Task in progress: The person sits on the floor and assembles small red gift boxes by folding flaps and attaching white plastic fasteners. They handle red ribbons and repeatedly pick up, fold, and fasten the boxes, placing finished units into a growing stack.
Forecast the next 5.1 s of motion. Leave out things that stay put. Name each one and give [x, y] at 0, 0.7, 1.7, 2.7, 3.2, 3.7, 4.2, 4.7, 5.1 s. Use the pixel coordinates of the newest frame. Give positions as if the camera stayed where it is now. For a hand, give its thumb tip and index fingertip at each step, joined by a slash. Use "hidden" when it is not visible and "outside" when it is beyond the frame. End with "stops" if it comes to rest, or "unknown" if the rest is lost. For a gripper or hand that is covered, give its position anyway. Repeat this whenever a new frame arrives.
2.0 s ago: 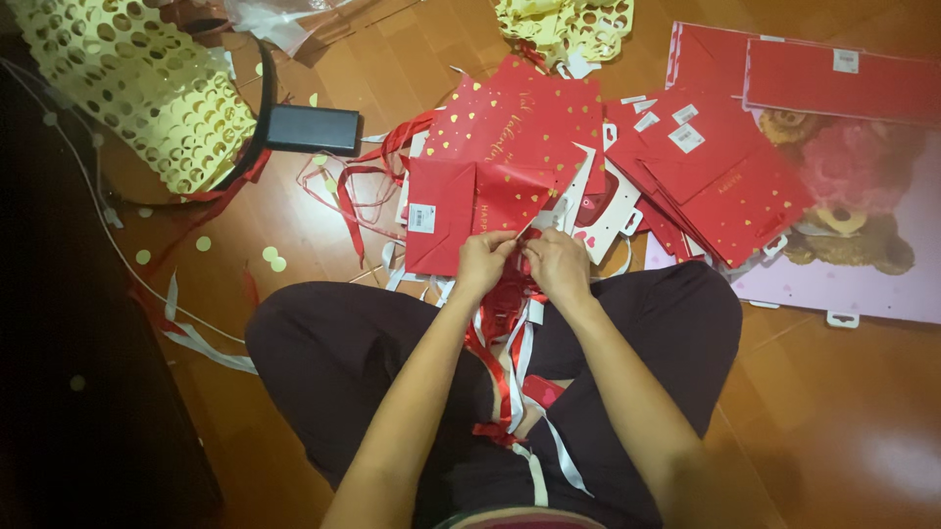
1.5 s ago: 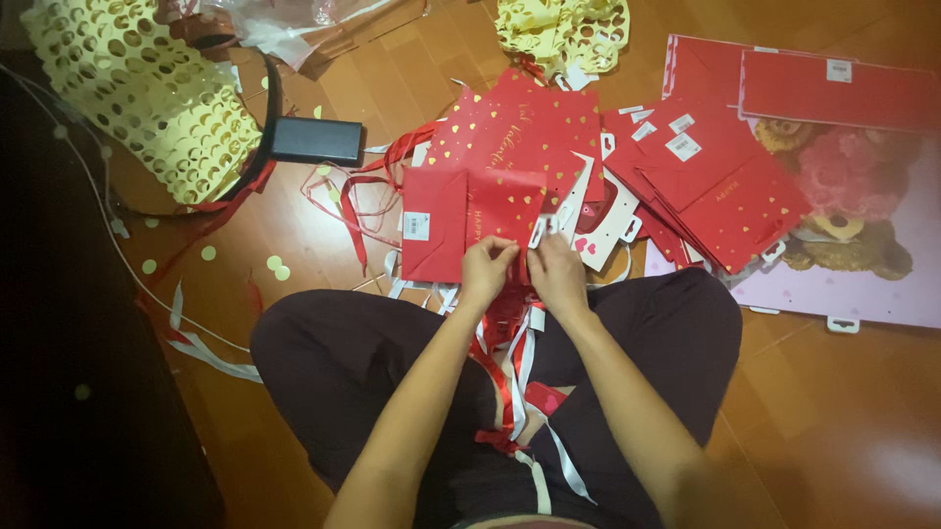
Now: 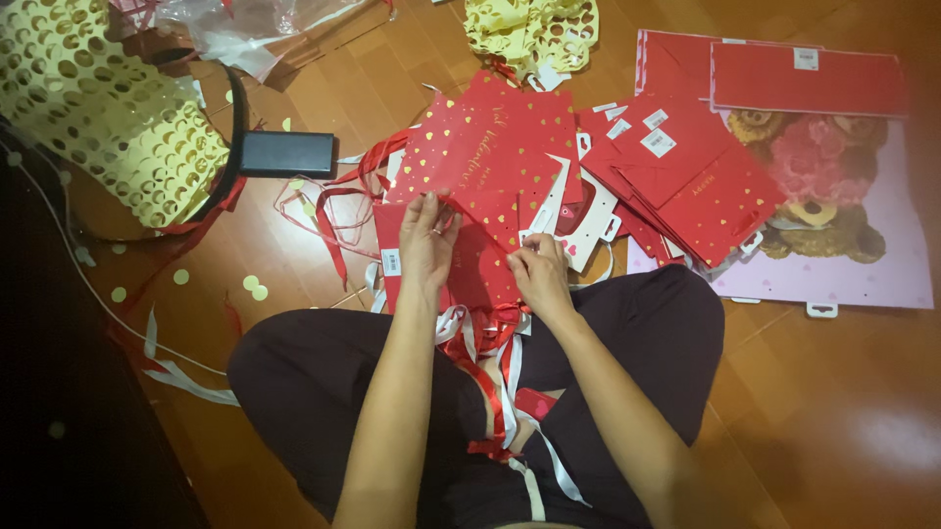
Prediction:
red gift bag with gold hearts: [448, 256] [440, 265] [441, 266] [454, 268] [460, 269] [454, 258] [462, 255] [465, 242] [471, 215]
red ribbon handle: [478, 228] [504, 233] [506, 260] [498, 259] [567, 232] [538, 259] hidden hidden hidden
left hand: [429, 199]/[430, 199] [504, 221]/[498, 219] [499, 250]/[495, 248] [474, 227]/[493, 236] [538, 281]/[514, 253] [519, 262]/[504, 251] [529, 277]/[521, 247] [494, 259]/[490, 233] [500, 250]/[484, 225]
right hand: [510, 259]/[515, 259] [499, 276]/[511, 260] [519, 252]/[511, 241] [557, 234]/[552, 234] [604, 221]/[592, 222] [562, 229]/[553, 230] [522, 280]/[509, 253] [515, 286]/[512, 260] [498, 295]/[544, 216]

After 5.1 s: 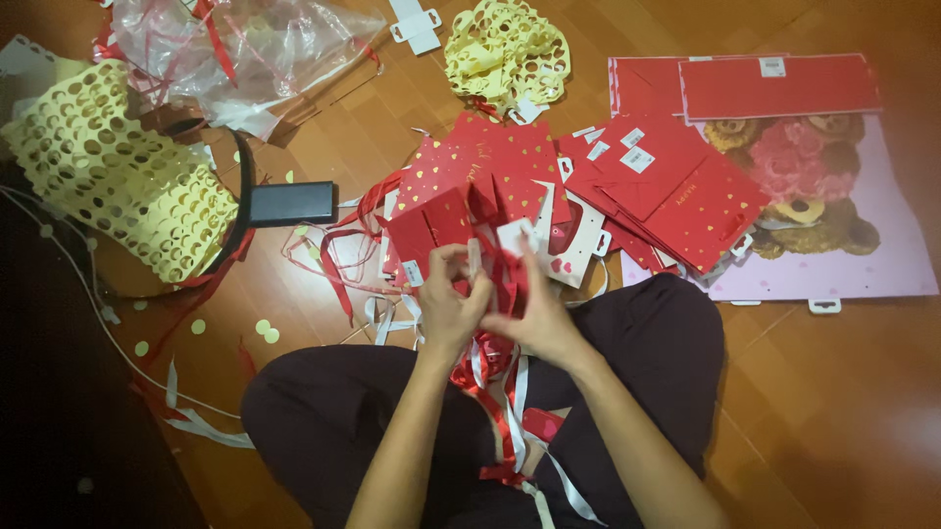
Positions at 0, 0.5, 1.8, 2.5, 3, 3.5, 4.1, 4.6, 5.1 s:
red gift bag with gold hearts: [456, 242] [642, 162] [673, 192] stops
red gift bag with gold hearts: [468, 165] [468, 165] [468, 165] [468, 165] [468, 165] [437, 209] [451, 227] [459, 229] [450, 231]
red ribbon handle: hidden hidden [495, 316] [525, 273] [515, 271] [512, 287] [504, 279] [511, 292] [506, 282]
left hand: [483, 273]/[465, 251] [464, 254]/[457, 235] [495, 270]/[485, 243] [509, 269]/[510, 264] [514, 276]/[507, 261] [504, 270]/[488, 243] [487, 268]/[488, 261] [504, 272]/[502, 261] [495, 268]/[494, 266]
right hand: [485, 316]/[521, 237] [653, 240]/[725, 219] [507, 325]/[498, 316] [539, 278]/[531, 270] [522, 276]/[519, 264] [529, 275]/[524, 264] [512, 266]/[513, 260] [514, 267]/[518, 265] [511, 268]/[523, 245]

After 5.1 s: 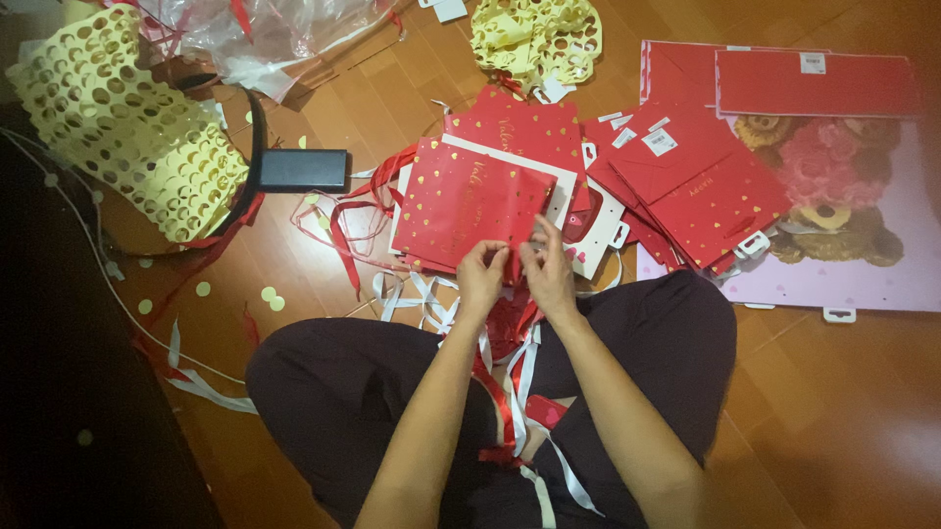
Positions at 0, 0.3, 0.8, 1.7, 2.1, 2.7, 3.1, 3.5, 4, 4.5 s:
red gift bag with gold hearts: [473, 207] [472, 210] [474, 213] [462, 243] [451, 269] [453, 273] [454, 272] [454, 275] [454, 269] [492, 238]
red ribbon handle: [515, 264] [508, 245] [489, 244] [512, 250] [514, 258] [515, 262] [515, 262] [513, 264] [517, 271] [526, 273]
left hand: [504, 249]/[504, 247] [493, 234]/[495, 231] [446, 206]/[449, 201] [507, 244]/[510, 233] [506, 253]/[500, 248] [508, 264]/[502, 258] [510, 259]/[505, 254] [509, 260]/[504, 259] [504, 249]/[500, 250] [510, 241]/[513, 239]
right hand: [521, 250]/[535, 227] [518, 257]/[517, 247] [522, 266]/[513, 250] [527, 260]/[524, 246] [526, 268]/[522, 236] [525, 257]/[517, 248] [524, 258]/[517, 250] [522, 263]/[518, 250] [524, 252]/[521, 242] [528, 250]/[528, 239]

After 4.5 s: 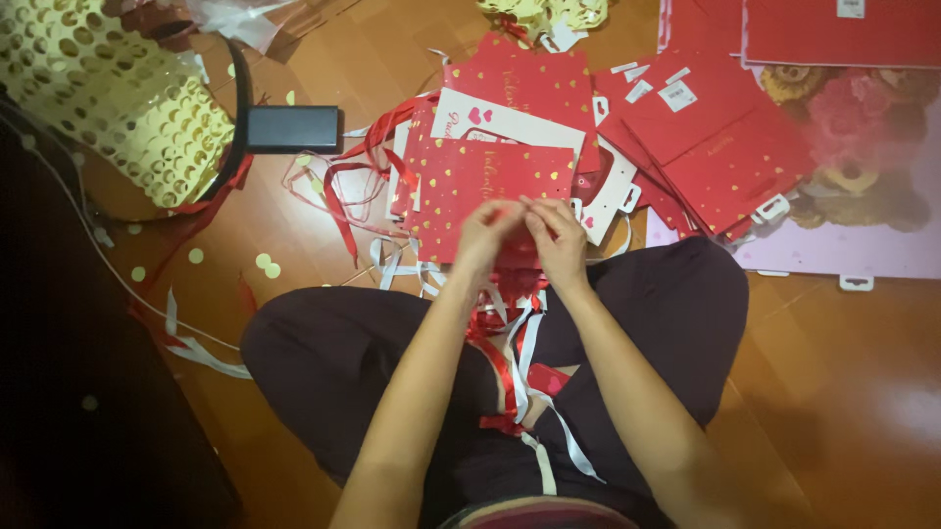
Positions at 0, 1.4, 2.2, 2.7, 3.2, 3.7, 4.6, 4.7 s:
red ribbon handle: hidden hidden hidden [546, 254] [541, 247] [531, 234] [510, 237] [514, 238]
small red and white gift tag: hidden hidden hidden [520, 279] [496, 248] [492, 227] [497, 255] [500, 257]
left hand: [513, 204]/[516, 202] [543, 301]/[536, 283] [542, 292]/[537, 282] [514, 286]/[528, 280] [479, 246]/[490, 219] [479, 230]/[484, 211] [504, 236]/[501, 236] [509, 233]/[507, 236]
right hand: [532, 214]/[532, 202] [434, 277]/[430, 232] [444, 275]/[447, 274] [531, 219]/[529, 221] [533, 217]/[529, 215] [519, 230]/[519, 229] stops

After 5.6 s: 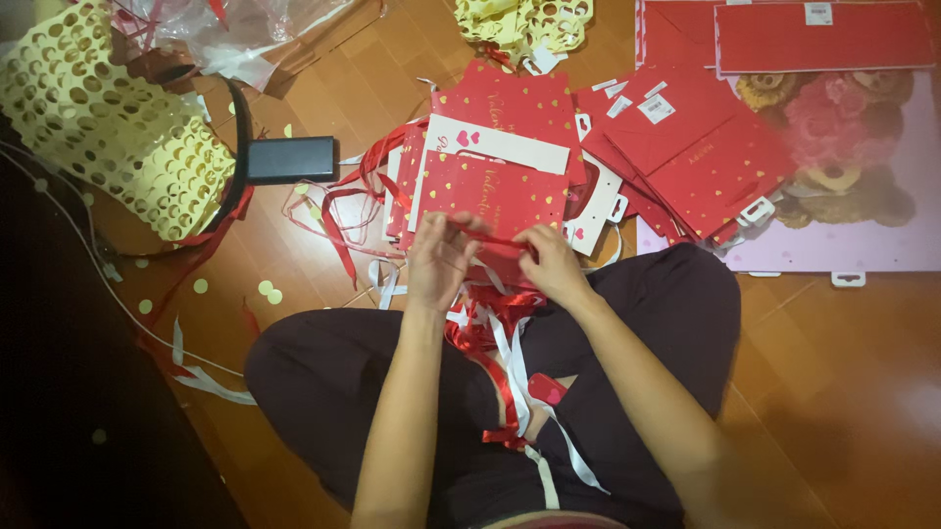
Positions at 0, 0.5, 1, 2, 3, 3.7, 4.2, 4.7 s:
red gift bag with gold hearts: [488, 215] [490, 218] [487, 219] [489, 223] [485, 223] [485, 226] [475, 233] [469, 235]
red ribbon handle: [496, 240] [493, 228] [495, 227] [511, 225] [493, 238] [527, 248] [536, 247] [530, 243]
left hand: [441, 219]/[450, 222] [431, 212]/[432, 211] [449, 202]/[445, 202] [489, 187]/[487, 187] [467, 191]/[479, 190] [529, 229]/[529, 224] [527, 225]/[527, 222] [522, 230]/[520, 229]
right hand: [525, 255]/[519, 245] [527, 245]/[526, 227] [526, 247]/[522, 240] [541, 234]/[527, 225] [530, 268]/[528, 264] [560, 238]/[566, 221] [550, 237]/[548, 217] [538, 240]/[534, 228]

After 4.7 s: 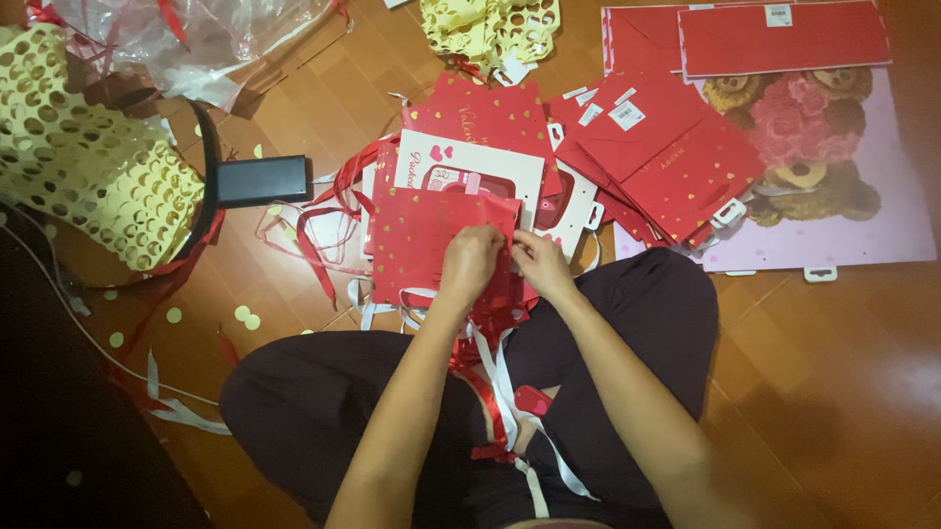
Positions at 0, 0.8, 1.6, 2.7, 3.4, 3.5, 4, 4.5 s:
red gift bag with gold hearts: [444, 248] [455, 256] [454, 257] [448, 267] [435, 273] [444, 274] [433, 277] [458, 303]
red ribbon handle: [506, 253] [499, 252] [543, 239] [532, 266] hidden hidden hidden hidden
left hand: [497, 240]/[495, 239] [464, 217]/[482, 226] [516, 254]/[513, 245] [521, 277]/[498, 265] [500, 278]/[485, 276] [502, 282]/[487, 281] [444, 278]/[421, 278] [440, 288]/[432, 282]
right hand: [514, 249]/[510, 237] [561, 226]/[562, 218] [582, 208]/[574, 206] [535, 233]/[527, 234] [504, 271]/[494, 264] [501, 273]/[484, 262] [487, 344]/[478, 269] [512, 311]/[467, 251]

